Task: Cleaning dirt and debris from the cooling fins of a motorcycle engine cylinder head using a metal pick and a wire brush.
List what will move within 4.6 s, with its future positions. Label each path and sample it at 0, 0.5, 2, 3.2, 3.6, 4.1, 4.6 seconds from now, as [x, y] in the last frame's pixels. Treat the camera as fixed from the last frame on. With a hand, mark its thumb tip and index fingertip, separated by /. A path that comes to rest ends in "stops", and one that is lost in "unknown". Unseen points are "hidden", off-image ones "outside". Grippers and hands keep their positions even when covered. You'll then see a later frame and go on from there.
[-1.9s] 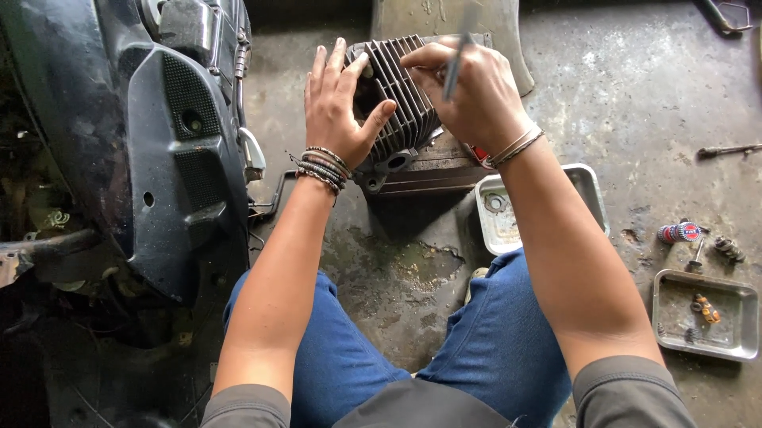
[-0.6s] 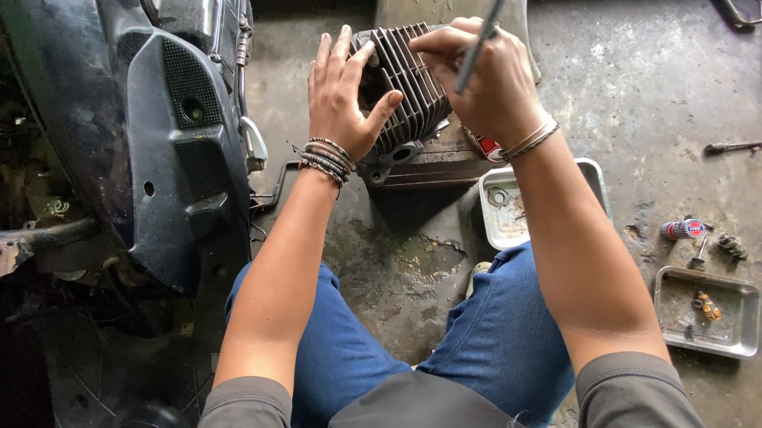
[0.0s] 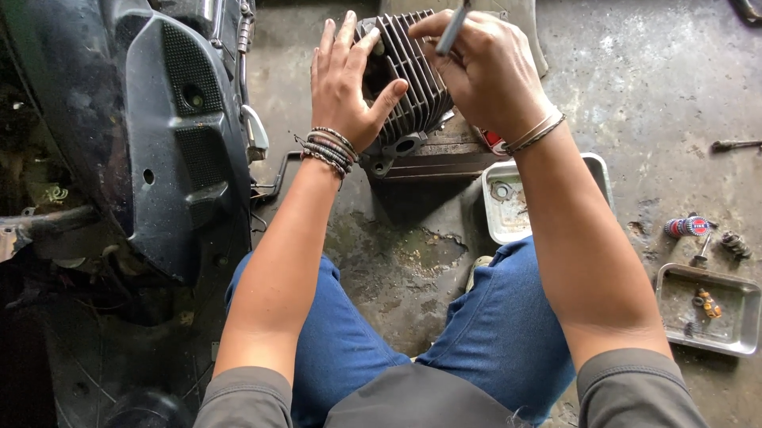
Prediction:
T-handle metal pick: [450, 38] [468, 40] [449, 14] [462, 20] [477, 20] [476, 13] [474, 23]
right hand: [426, 47]/[414, 37] [436, 41]/[422, 33] [415, 5]/outside [416, 13]/[410, 12] outside/[440, 10] [426, 11]/[415, 2] [427, 21]/[419, 14]

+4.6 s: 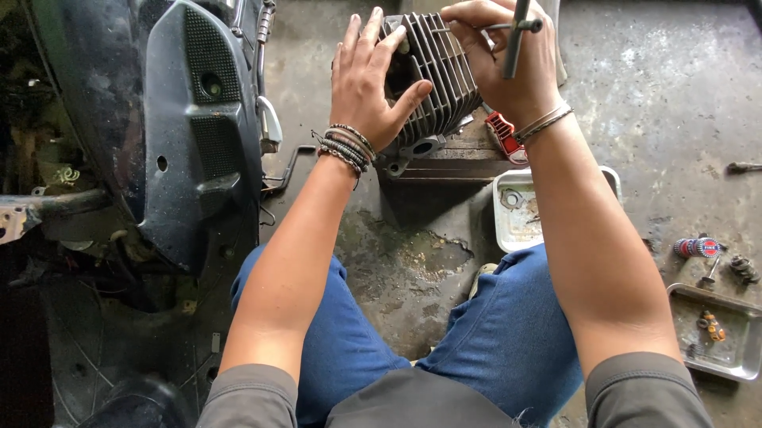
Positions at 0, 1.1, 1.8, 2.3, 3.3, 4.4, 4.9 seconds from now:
T-handle metal pick: [502, 27] [493, 40] [491, 49] [489, 38] [528, 27] [499, 36] [492, 40]
right hand: [454, 23]/[447, 16] [449, 32]/[441, 29] [450, 32]/[442, 35] [449, 38]/[443, 44] [468, 22]/[463, 19] [456, 35]/[449, 30] [450, 33]/[440, 27]

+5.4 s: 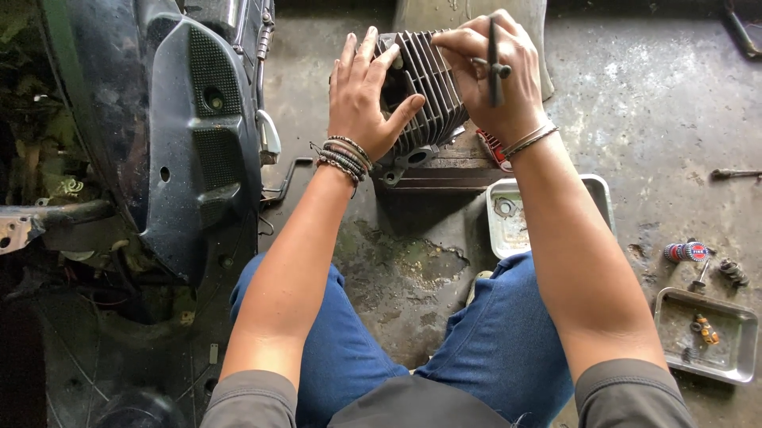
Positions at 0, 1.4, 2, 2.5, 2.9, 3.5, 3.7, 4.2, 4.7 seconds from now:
T-handle metal pick: [486, 65] [486, 26] [481, 19] [484, 16] [484, 17] [474, 25] [472, 33] [489, 29] [482, 22]
right hand: [446, 47]/[439, 44] [451, 39]/[447, 45] [441, 20]/[437, 22] [445, 23]/[440, 26] [440, 20]/[433, 23] [444, 34]/[431, 33] [441, 45]/[433, 41] [450, 25]/[444, 32] [454, 27]/[442, 30]

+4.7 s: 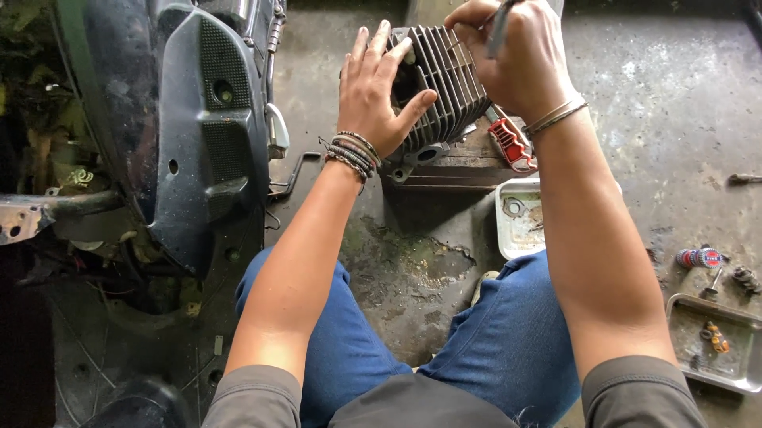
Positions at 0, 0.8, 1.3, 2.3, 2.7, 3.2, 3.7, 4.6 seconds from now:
T-handle metal pick: [492, 20] [472, 12] [464, 7] [492, 18] [468, 17] [488, 23] [462, 47] [473, 10]
right hand: [463, 24]/[450, 27] [456, 14]/[462, 22] [452, 12]/[453, 15] [452, 17]/[458, 22] [458, 13]/[453, 19] [451, 16]/[448, 17] stops

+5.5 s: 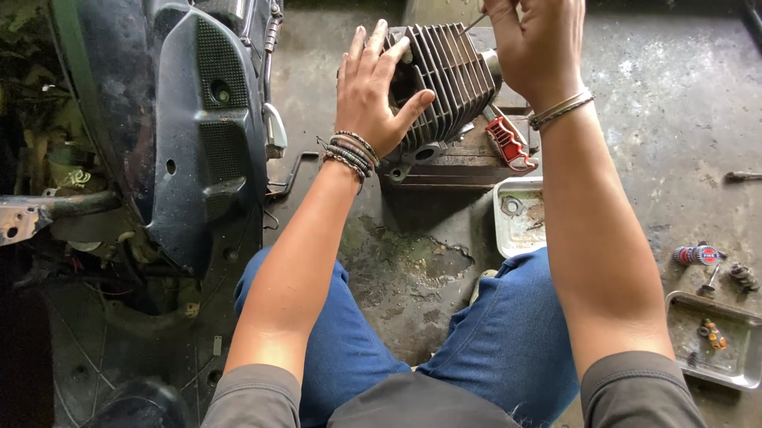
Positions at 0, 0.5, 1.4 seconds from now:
T-handle metal pick: [480, 19] [479, 23] [462, 13]
right hand: outside/[489, 7] [451, 13]/[449, 20] [456, 12]/[455, 14]

